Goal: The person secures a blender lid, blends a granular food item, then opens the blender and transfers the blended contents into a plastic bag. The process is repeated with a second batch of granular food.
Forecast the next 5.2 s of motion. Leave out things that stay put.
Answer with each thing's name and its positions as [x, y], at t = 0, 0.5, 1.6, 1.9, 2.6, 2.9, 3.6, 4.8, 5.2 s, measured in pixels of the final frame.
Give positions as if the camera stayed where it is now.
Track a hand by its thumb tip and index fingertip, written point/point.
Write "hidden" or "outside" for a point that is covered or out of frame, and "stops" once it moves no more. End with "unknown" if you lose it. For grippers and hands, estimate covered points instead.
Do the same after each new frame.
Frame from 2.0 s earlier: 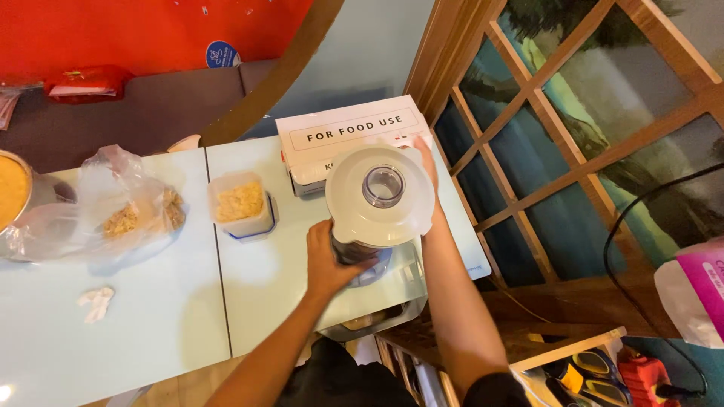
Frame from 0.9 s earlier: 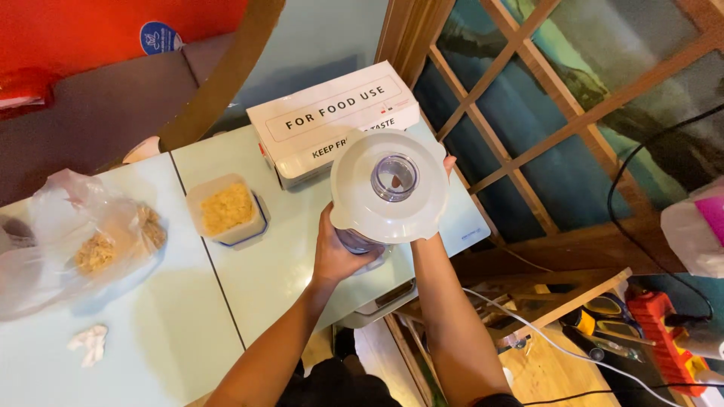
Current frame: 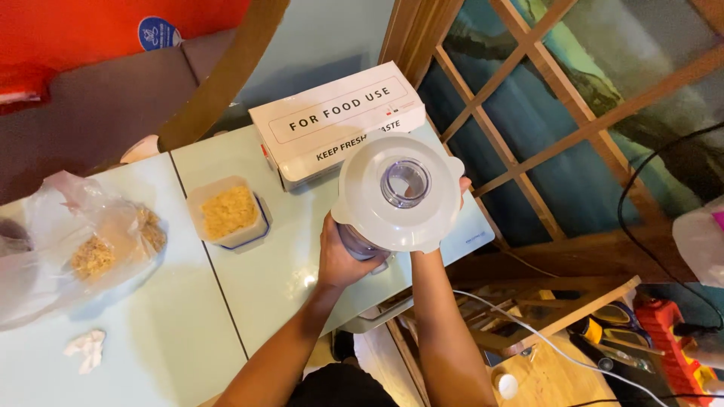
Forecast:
white blender with clear jar and lid: [390, 211] [385, 209] [343, 221] [306, 203] [292, 234] [303, 227] [321, 198] [298, 215] [297, 223]
left hand: [385, 255]/[337, 205] [395, 255]/[357, 206] [377, 278]/[335, 235] [351, 262]/[337, 225] [349, 274]/[332, 219] [356, 297]/[354, 240] [356, 266]/[342, 214] [346, 272]/[336, 212] [346, 268]/[334, 211]
right hand: [430, 175]/[428, 163] [386, 262]/[393, 263] [409, 270]/[394, 287] [421, 260]/[402, 262] [431, 282]/[405, 279] [435, 274]/[409, 270] [436, 264]/[408, 280] [434, 274]/[414, 267] [432, 280]/[415, 267]

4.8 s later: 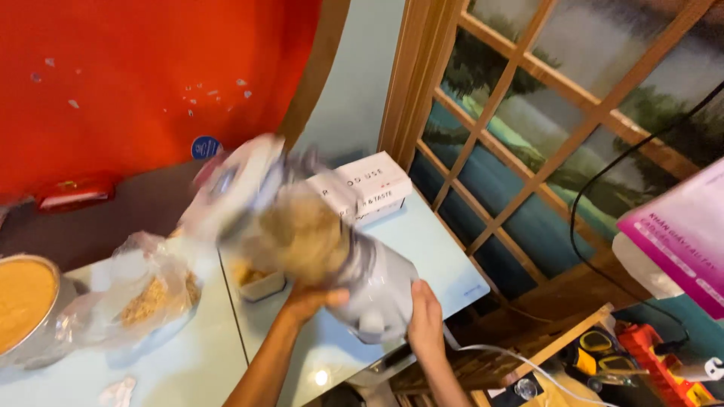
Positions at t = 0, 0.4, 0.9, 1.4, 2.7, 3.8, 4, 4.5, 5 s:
white blender with clear jar and lid: [308, 240] [307, 245] [306, 239] [335, 226] [306, 232] [327, 246] [319, 248] [328, 256] [367, 253]
left hand: [347, 283]/[338, 240] [346, 280]/[336, 239] [346, 285]/[335, 238] [354, 281]/[345, 239] [343, 270]/[333, 246] [364, 283]/[348, 262] [359, 287]/[347, 267] [357, 309]/[346, 259] [368, 296]/[343, 245]
right hand: [417, 280]/[403, 282] [415, 283]/[404, 280] [418, 275]/[401, 281] [414, 284]/[389, 303] [389, 279]/[422, 268] [370, 307]/[389, 297] [383, 309]/[403, 298] [415, 286]/[399, 286] [434, 256]/[422, 246]

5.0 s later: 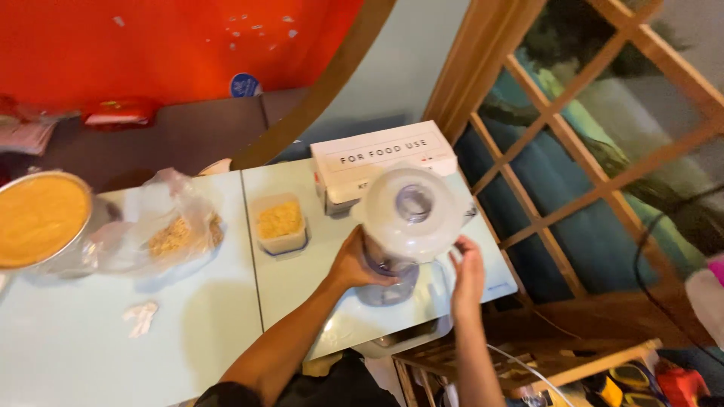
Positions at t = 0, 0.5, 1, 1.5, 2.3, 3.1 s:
white blender with clear jar and lid: [398, 235] [409, 236] [412, 235] [411, 227] [404, 225] [401, 244]
left hand: [393, 281]/[374, 223] [397, 284]/[381, 230] [400, 286]/[381, 226] [399, 279]/[369, 203] [407, 269]/[369, 208] [421, 251]/[410, 233]
right hand: [472, 253]/[459, 237] [484, 209]/[467, 206] [483, 190]/[466, 213] [494, 187]/[462, 200] [400, 275]/[439, 226] [372, 272]/[402, 250]

